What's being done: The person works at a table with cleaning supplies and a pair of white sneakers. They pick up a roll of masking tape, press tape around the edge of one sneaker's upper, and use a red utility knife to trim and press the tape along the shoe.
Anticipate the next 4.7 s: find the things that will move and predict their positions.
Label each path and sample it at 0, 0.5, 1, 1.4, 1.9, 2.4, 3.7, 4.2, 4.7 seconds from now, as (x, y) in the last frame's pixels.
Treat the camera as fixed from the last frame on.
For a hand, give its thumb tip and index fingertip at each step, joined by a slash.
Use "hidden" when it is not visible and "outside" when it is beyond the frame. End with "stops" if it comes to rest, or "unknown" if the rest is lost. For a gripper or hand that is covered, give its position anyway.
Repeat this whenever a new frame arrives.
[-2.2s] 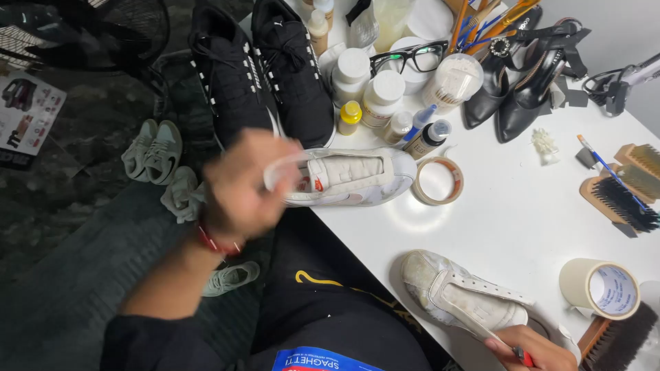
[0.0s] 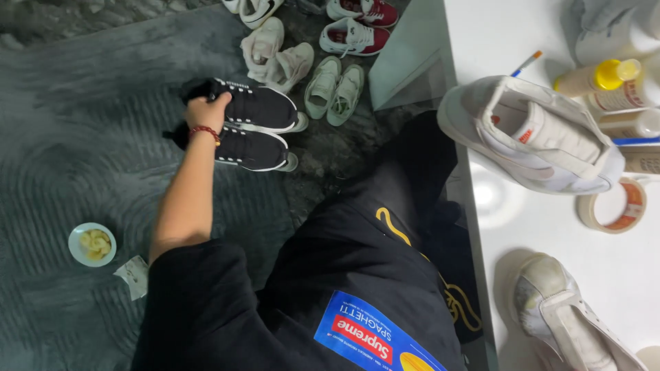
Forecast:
black sneaker with white sole: (247, 106) (202, 51) (240, 161) (240, 161) (240, 161) (240, 161) hidden hidden hidden
black sneaker with white sole: (242, 148) (236, 76) (345, 172) stops
plain white bottle: (619, 31) (619, 31) (619, 31) (619, 31) (573, 110) (522, 65) (589, 67) stops
white bottle with label: (629, 88) (629, 88) (629, 88) (629, 88) (629, 88) (629, 88) (629, 88) (629, 88) (573, 134)
white cloth: hidden hidden hidden hidden hidden (651, 59) (650, 15) outside outside
left hand: (229, 95)/(217, 105) (184, 52)/(194, 73) (240, 133)/(247, 142) (312, 117)/(309, 107) (602, 137)/(641, 97) (555, 72)/(606, 38) outside outside (623, 145)/outside

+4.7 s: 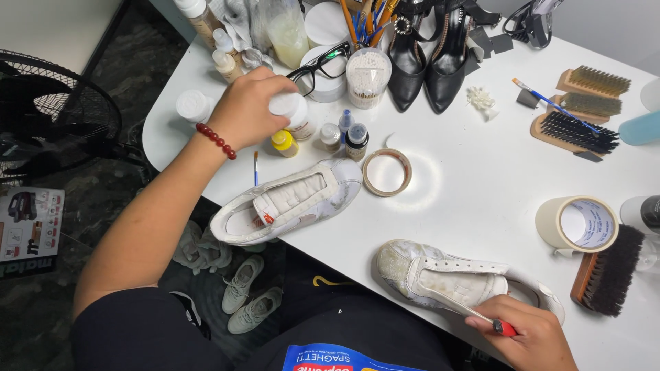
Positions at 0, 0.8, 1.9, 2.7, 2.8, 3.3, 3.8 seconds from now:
white sneaker with worn toe: (464, 282) (461, 285) (451, 272) (438, 267) (443, 268) (456, 285) (456, 272)
red utility knife: (502, 328) (496, 328) (459, 312) (622, 337) (617, 329) (610, 330) (632, 339)
white bottle with label: (293, 113) hidden (250, 83) stops
brown shoe brush with dense bristles: (607, 270) (607, 270) (607, 270) (607, 270) (607, 270) (608, 282) (616, 291)
left hand: (286, 118)/(294, 92) (344, 93)/(366, 49) (338, 220)/(361, 190) (394, 285)/(415, 233) (397, 284)/(416, 233) (408, 299)/(418, 246) (404, 300)/(409, 244)
right hand: (465, 322)/(471, 314) (469, 322)/(478, 321) (462, 302)/(470, 305) (630, 317)/(639, 325) (615, 309)/(624, 316) (570, 304)/(621, 301) (613, 333)/(634, 327)

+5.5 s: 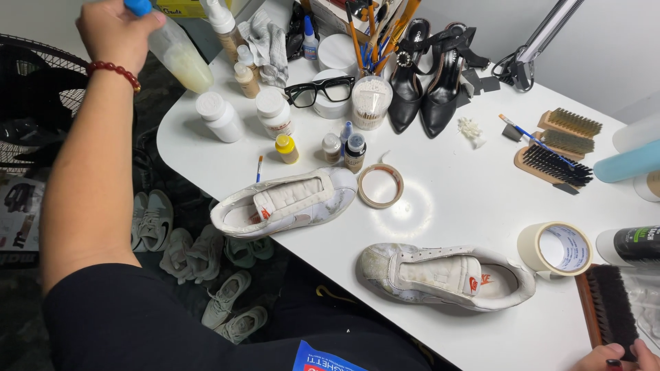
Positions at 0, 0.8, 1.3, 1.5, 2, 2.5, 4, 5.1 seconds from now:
white sneaker: (286, 202) (286, 202) (286, 202) (286, 202) (286, 202) (194, 186) (276, 199) (284, 211)
red utility knife: hidden (570, 274) (589, 299) (593, 302) (601, 316) (618, 322) (546, 274) (572, 288)
clear bottle with blue cap: (175, 49) (203, 72) stops
brown shoe brush with dense bristles: (608, 309) (621, 322) stops
clear tub of cotton swabs: (370, 101) (377, 95) (389, 91) (385, 85) (379, 113) stops
wide roll of masking tape: (555, 249) (555, 249) (555, 249) (555, 249) (555, 249) (555, 249) (549, 244) (586, 237)
left hand: (158, 19)/(145, 18) (386, 99)/(378, 68) (384, 87)/(383, 61) (382, 82)/(384, 56) (307, 148)/(313, 129) (149, 178)/(156, 165) (240, 194)/(236, 179) (389, 313)/(388, 277)
right hand: (621, 349)/(639, 348) (554, 246)/(555, 248) (576, 264)/(568, 270) (581, 269)/(570, 273) (587, 280)/(575, 281) (602, 295)/(586, 290) (547, 272)/(550, 257) (551, 266)/(549, 265)

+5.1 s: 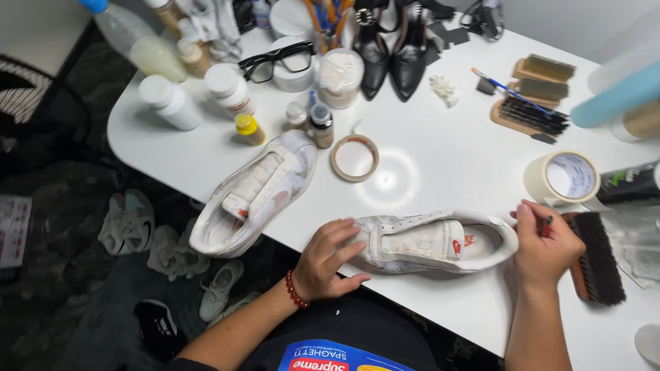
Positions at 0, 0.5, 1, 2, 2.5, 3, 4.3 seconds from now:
red utility knife: (544, 225) (549, 215) (559, 216) (570, 225) (414, 159) (441, 83) (638, 130)
thin blue paintbrush: hidden hidden hidden (250, 141) (362, 167) (390, 100) hidden
left hand: (370, 278)/(363, 243) (204, 237)/(202, 217) (193, 212)/(191, 205) (212, 215)/(216, 214) (311, 226)/(307, 226) (336, 220)/(335, 219) (372, 266)/(367, 218)
right hand: (523, 207)/(521, 206) (524, 207)/(522, 203) (534, 208)/(531, 205) (545, 205)/(544, 208) (377, 172)/(373, 157) (390, 93)/(400, 99) (595, 106)/(589, 110)

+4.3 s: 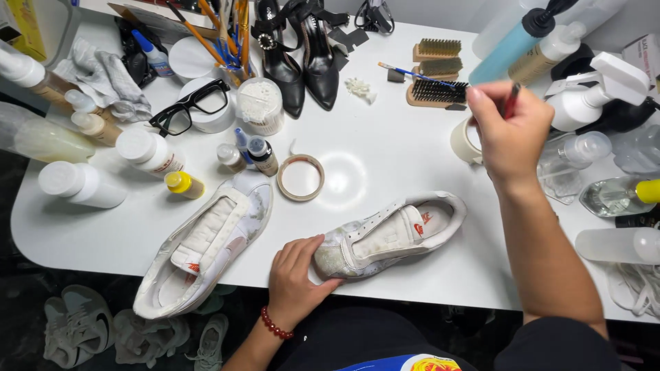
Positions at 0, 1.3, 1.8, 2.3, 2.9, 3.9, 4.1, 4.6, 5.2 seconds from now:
white sneaker with worn toe: (389, 237) (391, 240) (387, 240) (379, 252) (378, 246) (393, 244) (394, 245) (386, 239) (381, 235)
red utility knife: (510, 101) (469, 232) (480, 258) (427, 255) (435, 278) (455, 306) (456, 310) (503, 109) (480, 85)
left hand: (340, 282)/(321, 238) (356, 207)/(374, 172) (354, 197)/(365, 170) (364, 214)/(382, 182) (367, 220)/(378, 183) (364, 229)/(369, 184) (364, 228)/(369, 185) (351, 188)/(375, 168) (348, 186)/(368, 170)
right hand: (474, 90)/(472, 94) (443, 237)/(432, 225) (435, 248)/(440, 231) (390, 255)/(391, 249) (397, 258)/(401, 248) (425, 301)/(415, 293) (428, 303)/(418, 302) (484, 113)/(490, 108) (472, 94)/(479, 96)

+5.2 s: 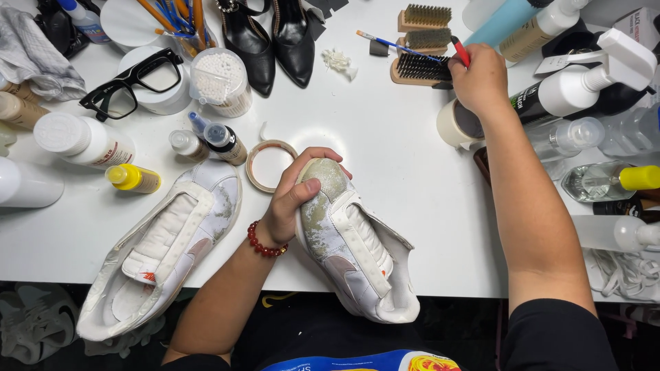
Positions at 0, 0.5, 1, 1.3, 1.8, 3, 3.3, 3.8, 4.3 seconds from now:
white sneaker with worn toe: (354, 240) (353, 241) (350, 240) (352, 240) (353, 240) (353, 243) (343, 243) (338, 250) (290, 295)
red utility knife: (461, 52) (460, 49) (491, 35) (471, 39) (430, 53) (455, 50) (411, 186) (413, 260) (388, 195)
thin blue paintbrush: (398, 46) (398, 46) (398, 46) (398, 46) (398, 46) (389, 55) (384, 58) stops
light wooden brush with black bristles: (423, 70) (423, 70) (423, 70) (423, 70) (409, 76) (410, 83) stops
left hand: (315, 185)/(339, 161) (314, 182)/(336, 160) (312, 181)/(334, 159) (313, 183)/(335, 159) (314, 182)/(336, 160) (314, 182)/(338, 161) (304, 181)/(329, 154) (296, 190)/(337, 153) (219, 266)/(261, 220)
right hand: (452, 62)/(459, 64) (455, 58)/(462, 61) (482, 48)/(483, 41) (461, 43)/(462, 44) (429, 65)/(434, 63) (431, 61)/(435, 57) (388, 197)/(386, 187) (373, 256)/(374, 228) (389, 202)/(389, 189)

